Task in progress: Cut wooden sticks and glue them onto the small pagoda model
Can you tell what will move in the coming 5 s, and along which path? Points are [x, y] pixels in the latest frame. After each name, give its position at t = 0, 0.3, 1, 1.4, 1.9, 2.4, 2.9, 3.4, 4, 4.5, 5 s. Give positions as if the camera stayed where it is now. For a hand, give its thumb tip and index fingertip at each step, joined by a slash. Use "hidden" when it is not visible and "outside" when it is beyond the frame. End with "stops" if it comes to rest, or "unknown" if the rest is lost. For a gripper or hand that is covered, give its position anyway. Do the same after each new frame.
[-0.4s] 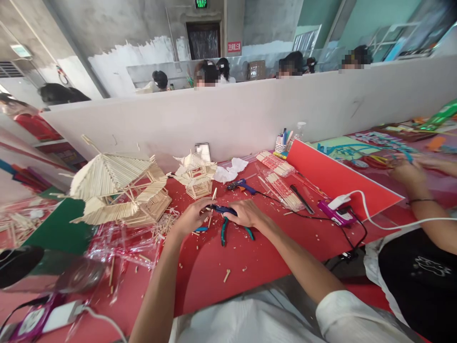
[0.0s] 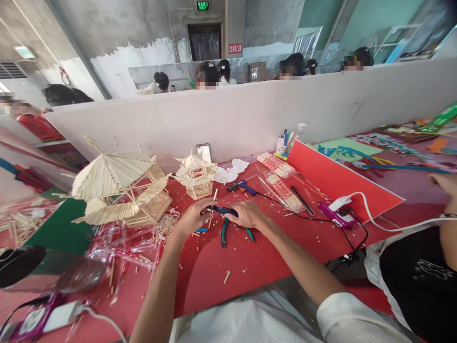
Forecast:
dark blue-handled cutters: [224, 211] [224, 210] [241, 201] [244, 204] stops
left hand: [212, 213]/[219, 203] [212, 213]/[220, 203] [191, 214]/[196, 211] [191, 216]/[198, 212] [195, 225]/[202, 209] [197, 225]/[207, 212] [198, 224]/[208, 213] [201, 222]/[208, 210] [200, 222]/[207, 206] [203, 210]/[205, 206] [193, 205]/[193, 205]
right hand: [226, 214]/[233, 214] [226, 214]/[233, 213] [241, 204]/[249, 198] [241, 211]/[248, 201] [216, 215]/[216, 207] [206, 222]/[207, 212] [205, 222]/[206, 214] [203, 223]/[206, 213] [205, 223]/[206, 210] [208, 214]/[209, 207] [212, 206]/[211, 202]

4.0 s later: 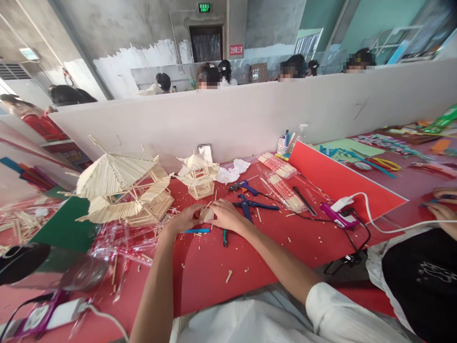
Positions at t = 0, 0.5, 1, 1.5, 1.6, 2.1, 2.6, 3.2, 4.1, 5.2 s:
left hand: [202, 222]/[209, 206] [205, 210]/[206, 206] [195, 204]/[195, 205] [189, 215]/[193, 206] [196, 219]/[202, 206] [201, 222]/[207, 206] [200, 222]/[207, 207] [197, 220]/[206, 204] unknown
right hand: [207, 222]/[208, 210] [210, 214]/[211, 207] [214, 206]/[213, 202] [214, 213]/[212, 207] [212, 218]/[211, 208] [208, 223]/[208, 209] [207, 224]/[207, 209] [211, 214]/[209, 207] [216, 209]/[211, 204] [242, 213]/[251, 201]

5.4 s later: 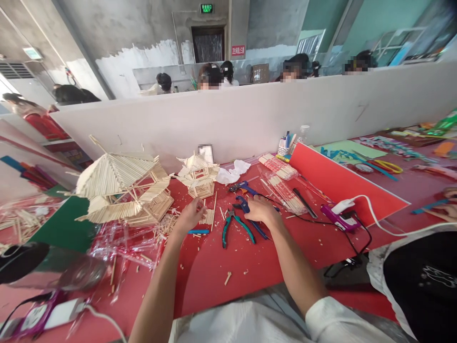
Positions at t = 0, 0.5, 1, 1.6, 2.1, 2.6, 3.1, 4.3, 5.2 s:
dark blue-handled cutters: [246, 207] [227, 195] [217, 203] stops
short wooden stick: [204, 203] [207, 202] [208, 201] [208, 202] [207, 202] [197, 196] stops
left hand: [206, 207]/[203, 208] [211, 204]/[208, 206] [213, 204]/[212, 206] [213, 204]/[210, 207] [212, 206]/[209, 208] [202, 195]/[198, 197] [205, 195]/[201, 197] stops
right hand: [246, 215]/[249, 202] [231, 201]/[226, 193] [220, 204]/[221, 213] [219, 205]/[218, 209] [217, 205]/[221, 210] [222, 201]/[225, 209] [220, 202]/[225, 212] [220, 203]/[223, 211] [220, 204]/[224, 208]

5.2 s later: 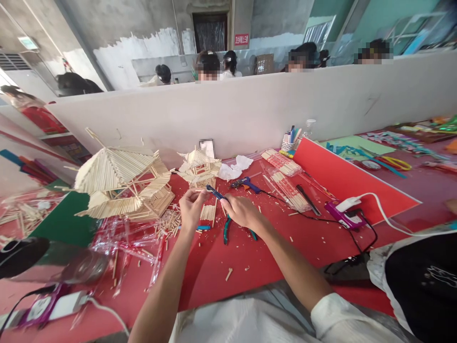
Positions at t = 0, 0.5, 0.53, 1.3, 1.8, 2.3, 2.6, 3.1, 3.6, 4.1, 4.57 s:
dark blue-handled cutters: [219, 196] [226, 194] [228, 193] [249, 199] [253, 198] stops
left hand: [207, 191]/[204, 192] [206, 192]/[203, 193] [206, 192]/[204, 194] [205, 194]/[202, 195] [203, 195]/[201, 197] [198, 194]/[195, 192] [201, 193]/[198, 186] [203, 187]/[199, 184] stops
right hand: [222, 200]/[225, 204] [228, 197]/[232, 202] [230, 197]/[234, 200] [245, 203]/[251, 194] [216, 197]/[216, 197] [213, 188]/[213, 189] [212, 186]/[213, 187] [212, 185]/[212, 187] [212, 184]/[212, 183] stops

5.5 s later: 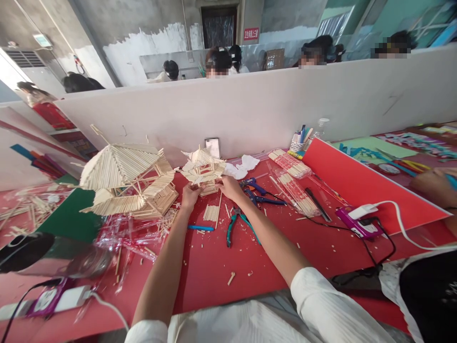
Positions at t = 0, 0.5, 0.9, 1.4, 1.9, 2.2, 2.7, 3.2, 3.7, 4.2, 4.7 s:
left hand: [206, 186]/[202, 183] [207, 187]/[202, 184] [206, 187]/[202, 184] [207, 188]/[202, 184] [206, 187]/[202, 186] [207, 187]/[202, 185] [197, 192]/[197, 190] [202, 189]/[204, 185] stops
right hand: [215, 185]/[215, 184] [212, 186]/[213, 184] [212, 185]/[213, 184] [212, 185]/[213, 183] [214, 186]/[212, 184] [214, 185]/[213, 184] [214, 186]/[213, 184] [213, 186]/[213, 185] [214, 187]/[213, 185] [212, 185]/[213, 184] [227, 188]/[228, 186]

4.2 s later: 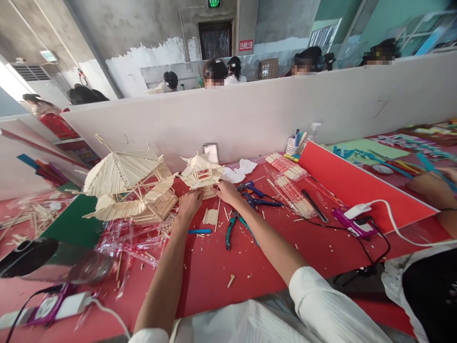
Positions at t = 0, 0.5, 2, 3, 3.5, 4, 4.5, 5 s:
blue hot glue gun: [248, 187] [249, 187] [233, 196] [237, 188] [236, 187] [232, 188] stops
short wooden stick: [207, 189] [206, 191] [206, 201] [209, 202] [221, 198] [220, 197] stops
left hand: [202, 193]/[203, 189] [203, 192]/[204, 190] [205, 203]/[207, 203] [207, 203]/[209, 203] [223, 199]/[221, 199] [219, 197]/[218, 199] stops
right hand: [211, 189]/[212, 188] [226, 192]/[226, 190] [228, 201]/[231, 198] [234, 193]/[238, 199] [229, 200]/[228, 199] [224, 199]/[224, 197] stops

